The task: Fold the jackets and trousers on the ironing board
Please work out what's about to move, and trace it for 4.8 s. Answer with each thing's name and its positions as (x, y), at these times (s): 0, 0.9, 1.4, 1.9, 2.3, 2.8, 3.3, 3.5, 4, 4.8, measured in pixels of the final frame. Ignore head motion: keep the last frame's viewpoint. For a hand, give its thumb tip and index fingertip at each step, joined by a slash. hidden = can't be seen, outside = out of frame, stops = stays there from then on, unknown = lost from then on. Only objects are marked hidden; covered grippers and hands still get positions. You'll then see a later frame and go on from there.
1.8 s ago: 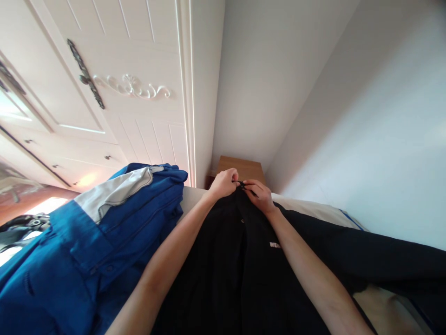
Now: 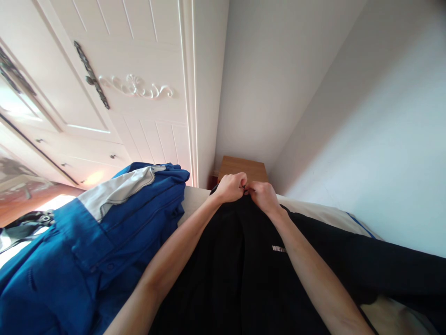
black jacket with white sleeve stripes: (245, 276) (247, 298) (258, 310) (252, 309) (249, 307) (248, 304) (251, 304) (249, 305) (248, 301) (246, 295)
left hand: (241, 188)/(241, 187) (233, 184)/(234, 184) (246, 230)/(238, 226) (243, 238)/(247, 235) (241, 231)/(244, 227) (242, 226)/(244, 226) (242, 226)/(245, 227) (241, 226)/(245, 227) (240, 227)/(239, 229) (241, 230)/(239, 235)
right hand: (251, 188)/(243, 191) (243, 222)/(249, 227) (257, 227)/(260, 225) (255, 228)/(255, 226) (248, 227)/(247, 224) (249, 228)/(247, 222) (247, 229)/(245, 223) (245, 231)/(241, 226) (241, 233)/(237, 230) (244, 227)/(244, 223)

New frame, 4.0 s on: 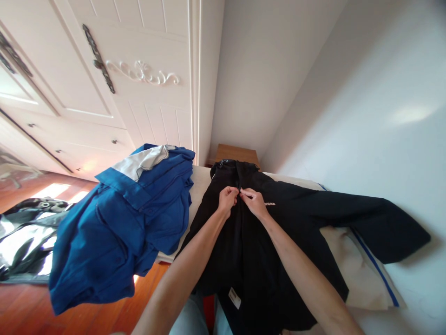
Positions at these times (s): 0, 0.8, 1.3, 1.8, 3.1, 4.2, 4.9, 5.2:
black jacket with white sleeve stripes: (245, 231) (244, 229) (244, 230) (245, 231) (252, 244) (251, 253) (256, 256) (260, 260)
left hand: (238, 191)/(237, 192) (239, 194)/(237, 197) (239, 192)/(240, 198) (238, 193)/(239, 198) (238, 213)/(232, 213) (223, 256)/(220, 258) (203, 250)/(202, 242) (221, 252)/(223, 245)
right hand: (240, 193)/(236, 193) (242, 190)/(241, 189) (243, 190)/(241, 191) (243, 192)/(239, 196) (248, 256)/(261, 262) (263, 332)/(257, 316) (258, 222)/(254, 210) (211, 229)/(219, 208)

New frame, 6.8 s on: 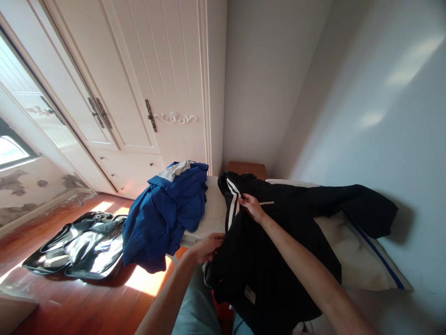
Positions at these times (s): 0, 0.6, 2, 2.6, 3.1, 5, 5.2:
black jacket with white sleeve stripes: (258, 233) (254, 233) (243, 222) (243, 224) (243, 221) (239, 223) (239, 222)
left hand: (230, 240)/(227, 245) (195, 188)/(194, 185) (201, 160)/(199, 159) (228, 180)/(225, 182) (232, 173)/(227, 174) (222, 177)/(220, 175) (222, 175)/(221, 175)
right hand: (238, 199)/(238, 198) (245, 197)/(244, 197) (266, 180)/(263, 178) (255, 178)/(260, 174) (240, 169)/(240, 172) (249, 176)/(256, 178) (249, 174)/(253, 178)

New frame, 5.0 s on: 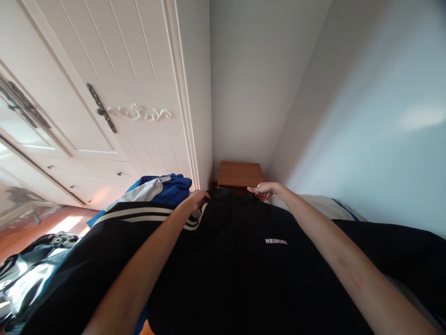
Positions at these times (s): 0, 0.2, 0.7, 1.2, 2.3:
left hand: (211, 196)/(208, 194) (211, 194)/(209, 194) (218, 186)/(215, 187) unknown
right hand: (247, 193)/(256, 196) (248, 193)/(253, 196) (252, 183)/(253, 186) unknown

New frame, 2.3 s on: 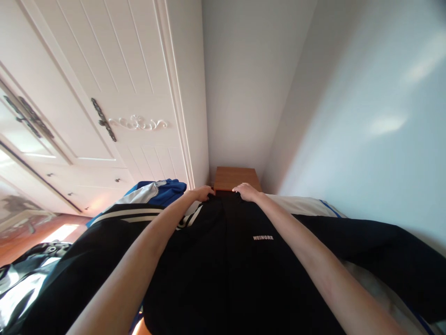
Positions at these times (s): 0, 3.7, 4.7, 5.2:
left hand: (209, 199)/(215, 197) (209, 199)/(203, 200) (214, 205)/(211, 203) (213, 205)/(210, 211)
right hand: (242, 193)/(232, 192) (257, 208)/(254, 200) (259, 205)/(257, 215) (260, 215)/(262, 214)

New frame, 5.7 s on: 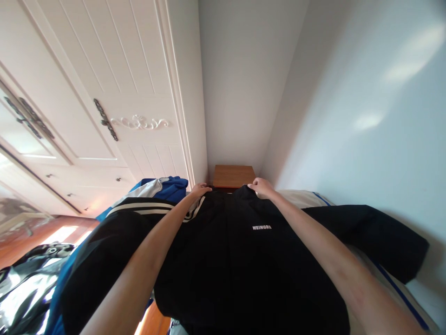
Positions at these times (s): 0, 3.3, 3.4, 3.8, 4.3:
black jacket with white sleeve stripes: (232, 253) (235, 257) (235, 258) (239, 272) (239, 278)
left hand: (212, 190)/(209, 189) (188, 194)/(183, 188) (180, 198)/(173, 190) (112, 240)/(85, 245) (111, 217)/(89, 216)
right hand: (246, 187)/(249, 187) (294, 207)/(300, 207) (301, 211)/(305, 209) (351, 208)/(353, 207) (340, 201)/(332, 197)

